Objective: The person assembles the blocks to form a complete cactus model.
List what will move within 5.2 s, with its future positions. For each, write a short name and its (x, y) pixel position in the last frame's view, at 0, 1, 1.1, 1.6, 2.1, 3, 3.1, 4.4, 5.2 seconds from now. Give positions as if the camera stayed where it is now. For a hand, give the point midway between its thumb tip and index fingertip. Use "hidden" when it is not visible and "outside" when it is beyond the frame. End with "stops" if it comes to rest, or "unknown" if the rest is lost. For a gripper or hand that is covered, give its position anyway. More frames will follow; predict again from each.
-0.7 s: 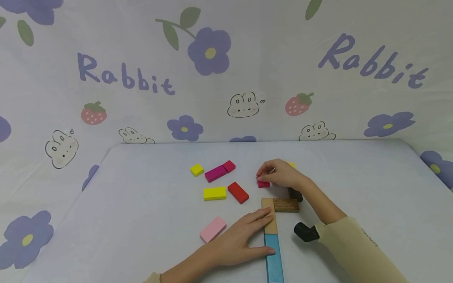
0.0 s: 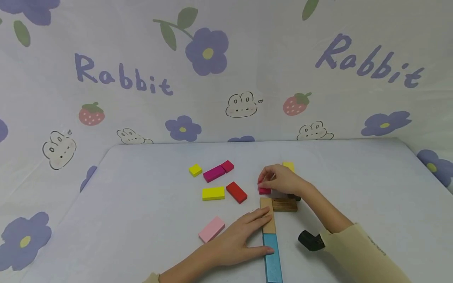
right hand: (261, 180) (260, 185) (261, 185) (261, 183) (275, 177) (286, 183) stops

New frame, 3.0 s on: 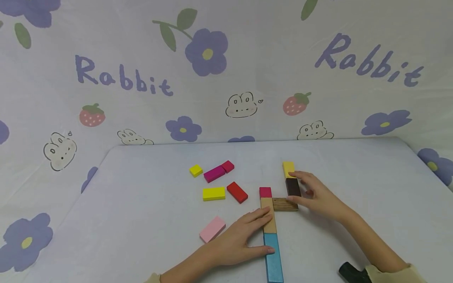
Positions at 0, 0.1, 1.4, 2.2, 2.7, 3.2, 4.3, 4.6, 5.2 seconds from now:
light pink rectangular block: (212, 230) (212, 230) (212, 230) (212, 230) (213, 230) (219, 229) (247, 192) (251, 179) (258, 171)

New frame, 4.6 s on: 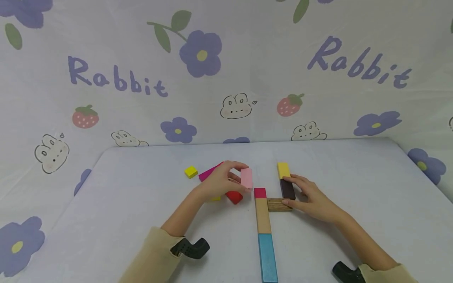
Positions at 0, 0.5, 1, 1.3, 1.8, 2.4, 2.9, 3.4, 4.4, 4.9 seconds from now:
light pink rectangular block: (246, 179) (253, 172) (256, 174) (256, 175) (256, 176) (259, 177) stops
left hand: (251, 174) (256, 167) (260, 169) (259, 170) (259, 169) (260, 171) (261, 172) (261, 173) (231, 166) (217, 184)

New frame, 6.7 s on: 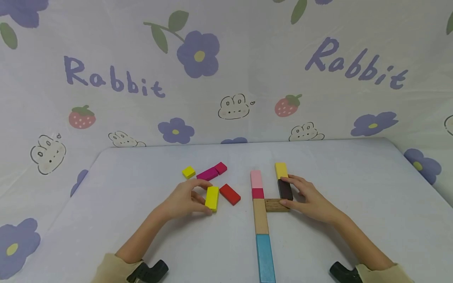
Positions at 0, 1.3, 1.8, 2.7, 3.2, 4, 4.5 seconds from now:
bright yellow rectangular block: (212, 199) (244, 159) (250, 157) (253, 161) stops
left hand: (217, 192) (247, 157) (252, 155) (253, 156) (255, 158) stops

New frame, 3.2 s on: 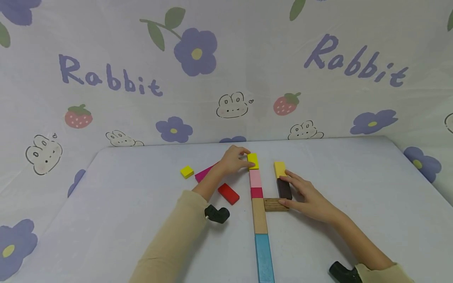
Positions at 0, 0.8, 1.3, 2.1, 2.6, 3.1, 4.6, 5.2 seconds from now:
small crimson square block: (220, 167) (220, 167) (220, 167) (220, 167) (220, 167) (221, 167) (230, 157) (242, 148)
left hand: (254, 157) (254, 158) (254, 158) (252, 155) (233, 151) (225, 159) (233, 155) (244, 147)

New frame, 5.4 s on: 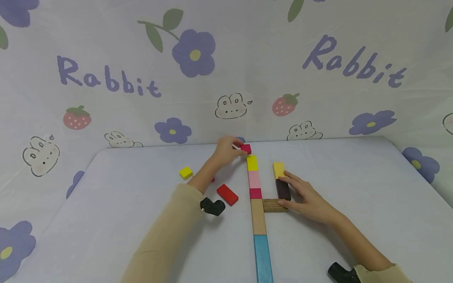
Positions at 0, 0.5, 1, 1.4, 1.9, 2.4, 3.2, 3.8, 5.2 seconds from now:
left hand: (247, 148) (251, 148) (251, 149) (251, 148) (250, 149) (251, 149) (244, 142) (239, 164) (234, 191)

